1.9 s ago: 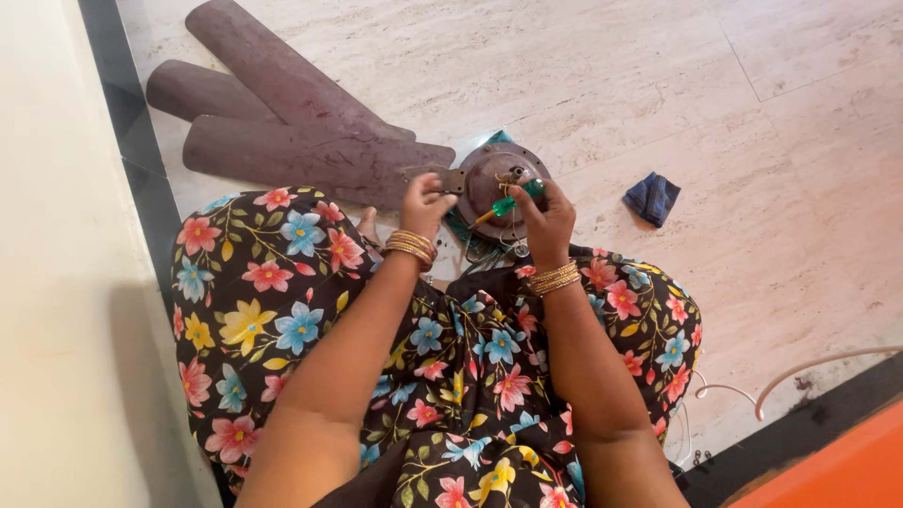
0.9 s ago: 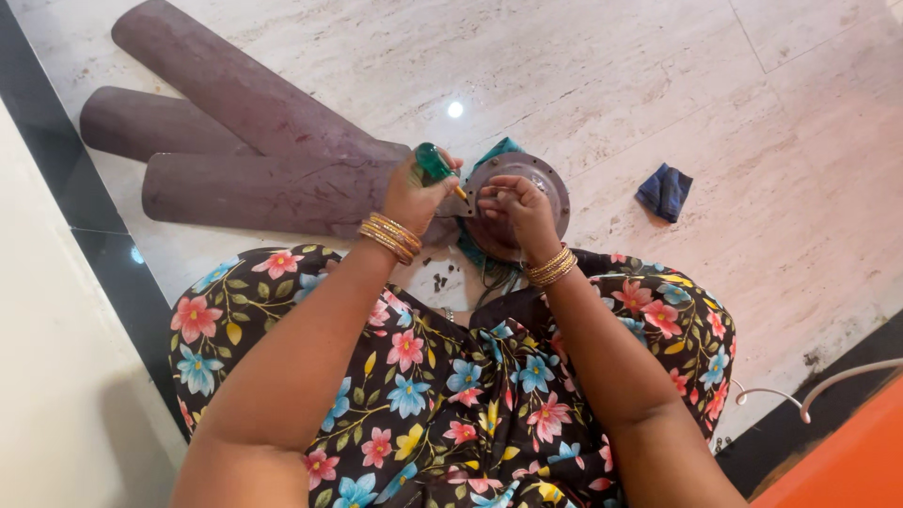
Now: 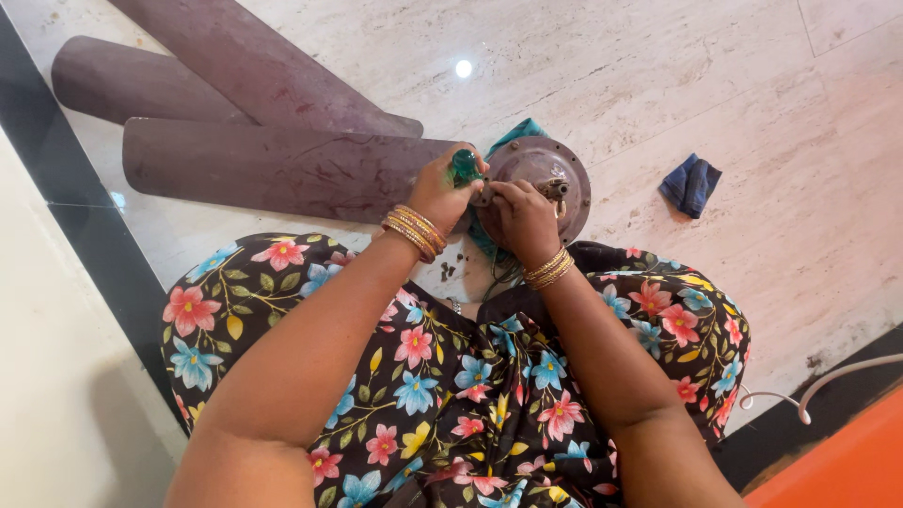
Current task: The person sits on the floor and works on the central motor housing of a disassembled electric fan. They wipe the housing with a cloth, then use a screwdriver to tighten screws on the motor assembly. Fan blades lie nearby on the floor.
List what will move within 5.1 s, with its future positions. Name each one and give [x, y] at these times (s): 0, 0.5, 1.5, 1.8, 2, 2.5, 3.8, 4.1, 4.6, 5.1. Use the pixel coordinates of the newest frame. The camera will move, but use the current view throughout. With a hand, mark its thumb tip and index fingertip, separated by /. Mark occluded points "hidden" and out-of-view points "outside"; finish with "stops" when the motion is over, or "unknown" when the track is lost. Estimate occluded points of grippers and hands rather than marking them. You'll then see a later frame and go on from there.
right hand: [499, 196]/[492, 187] [488, 200]/[487, 198] [479, 199]/[493, 202] [476, 202]/[489, 203] [479, 210]/[488, 195] [477, 201]/[489, 203] [485, 216]/[486, 193] stops

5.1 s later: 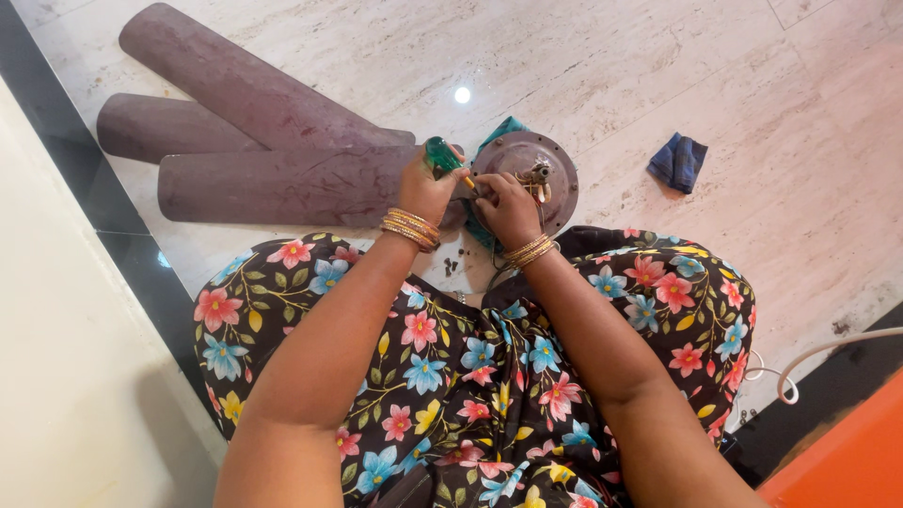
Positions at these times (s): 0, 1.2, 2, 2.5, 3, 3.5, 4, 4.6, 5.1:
green-handled screwdriver: [450, 164] [448, 159] [451, 158] [452, 160] [464, 162] [475, 181] [479, 186] [488, 184] [489, 184]
left hand: [467, 170]/[457, 160] [471, 167]/[447, 156] [474, 165]/[451, 152] [475, 167]/[451, 153] [482, 173]/[465, 154] [483, 187]/[484, 163] [484, 190]/[489, 163] [489, 195]/[491, 172] [489, 194]/[493, 173]
right hand: [478, 203]/[478, 180] [502, 178]/[499, 161] [499, 178]/[498, 163] [499, 179]/[496, 164] [489, 183]/[495, 135] [486, 184]/[472, 165] [482, 196]/[477, 169] [478, 196]/[495, 166] [485, 198]/[499, 160]

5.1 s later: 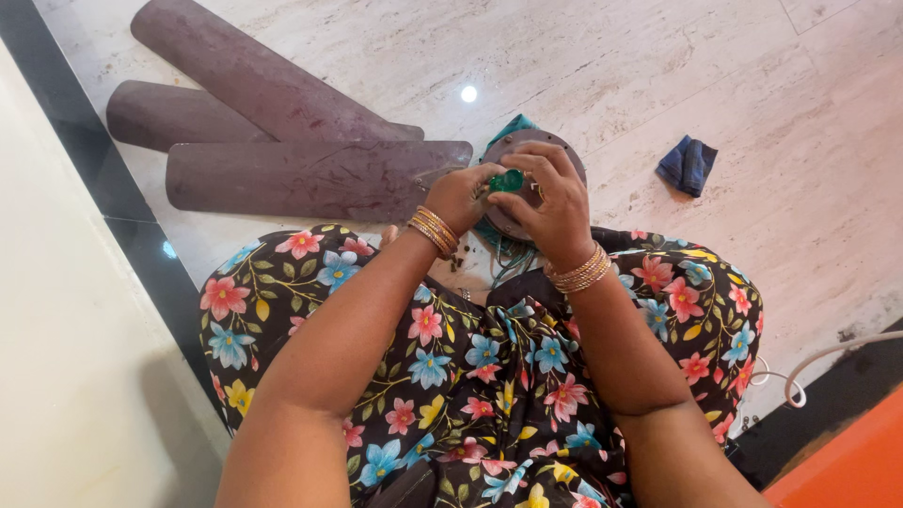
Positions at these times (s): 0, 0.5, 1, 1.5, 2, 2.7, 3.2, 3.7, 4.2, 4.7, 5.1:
right hand: [499, 195]/[515, 157] [505, 198]/[511, 157] [503, 196]/[504, 158] [496, 195]/[503, 167] [495, 196]/[511, 169] [513, 203]/[513, 175] [503, 207]/[513, 182] [505, 212]/[519, 173] [517, 212]/[516, 171] [515, 208]/[509, 176] [503, 206]/[506, 175]

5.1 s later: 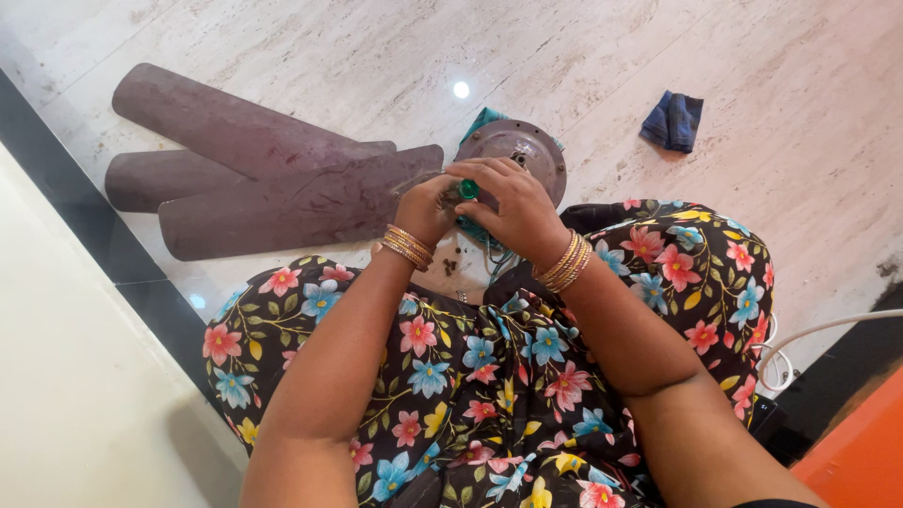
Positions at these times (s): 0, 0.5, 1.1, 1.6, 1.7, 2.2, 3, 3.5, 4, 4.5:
green-handled screwdriver: [467, 189] [465, 184] [462, 181] [462, 188] [463, 186] [462, 191] [453, 191] [520, 190] [504, 228] [512, 221]
left hand: [465, 199]/[465, 177] [462, 195]/[462, 169] [459, 194]/[459, 173] [463, 196]/[462, 176] [463, 200]/[466, 172] [463, 196]/[466, 176] [456, 196]/[461, 171] [439, 196]/[431, 185] [427, 233]/[428, 231] [423, 254]/[425, 246]
right hand: [458, 205]/[454, 174] [453, 200]/[452, 162] [448, 191]/[453, 167] [461, 200]/[444, 171] [461, 197]/[452, 174] [448, 200]/[462, 179] [441, 211]/[455, 186] [536, 195]/[552, 177] [507, 232]/[514, 210] [517, 227]/[520, 204]

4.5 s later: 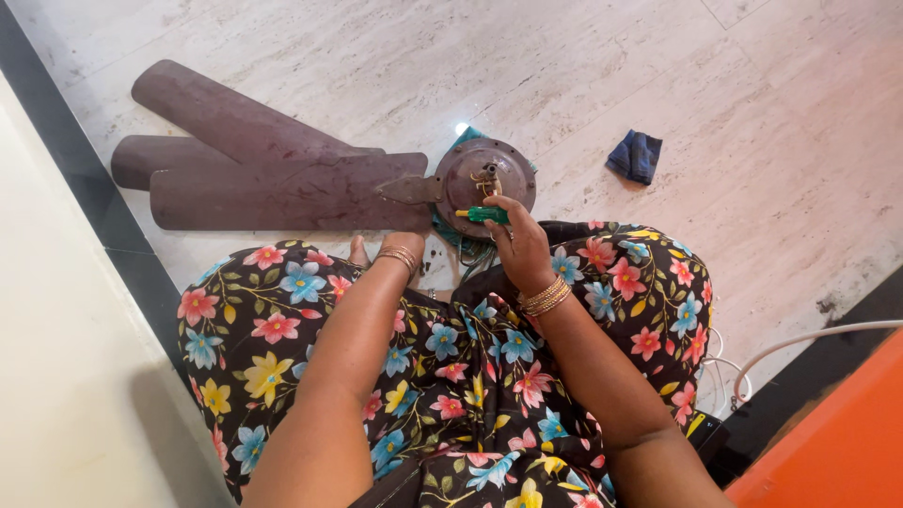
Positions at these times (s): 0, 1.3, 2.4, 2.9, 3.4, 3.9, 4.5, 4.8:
green-handled screwdriver: [483, 214] [475, 193] [475, 186] [452, 153] [450, 154] [439, 144] stops
left hand: [408, 261]/[411, 255] [435, 179]/[433, 178] [441, 187]/[430, 182] [436, 187]/[429, 179] stops
right hand: [487, 220]/[491, 199] [487, 196]/[490, 174] [493, 192]/[499, 167] [465, 156]/[465, 130] [459, 155]/[463, 133] [435, 147]/[448, 122] [432, 153]/[436, 116] [439, 155]/[433, 123]

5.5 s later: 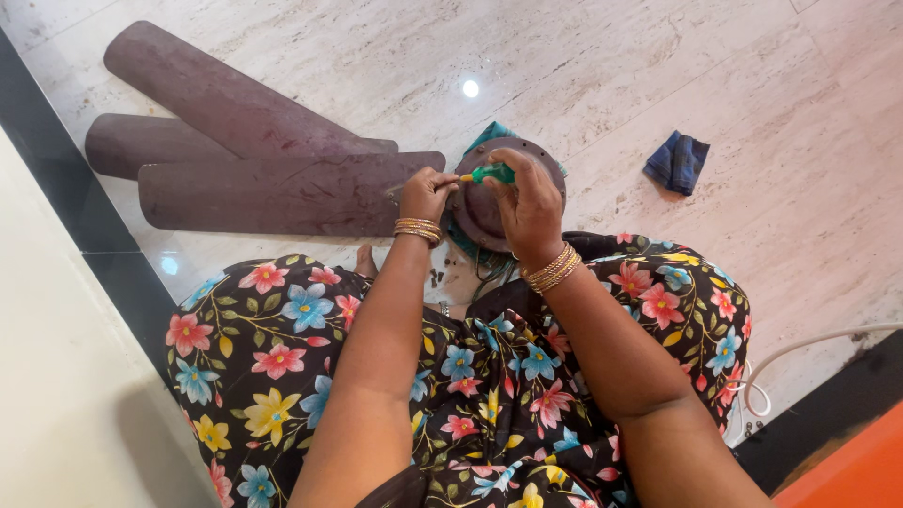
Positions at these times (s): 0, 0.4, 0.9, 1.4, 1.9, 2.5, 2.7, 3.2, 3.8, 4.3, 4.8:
green-handled screwdriver: [488, 174] [489, 173] [481, 173] [479, 175] [470, 166] [468, 170] stops
left hand: [455, 186]/[455, 178] [456, 188]/[455, 179] [455, 188]/[456, 179] [452, 189]/[447, 167] [478, 175]/[479, 160] [473, 177]/[480, 169] [472, 179]/[480, 167] [482, 183]/[480, 159] stops
right hand: [487, 176]/[496, 152] [487, 173]/[498, 151] [481, 179]/[485, 141] [470, 183]/[481, 153] [463, 180]/[468, 141] [477, 175]/[475, 140] [479, 171]/[472, 144] [492, 168]/[469, 155] stops

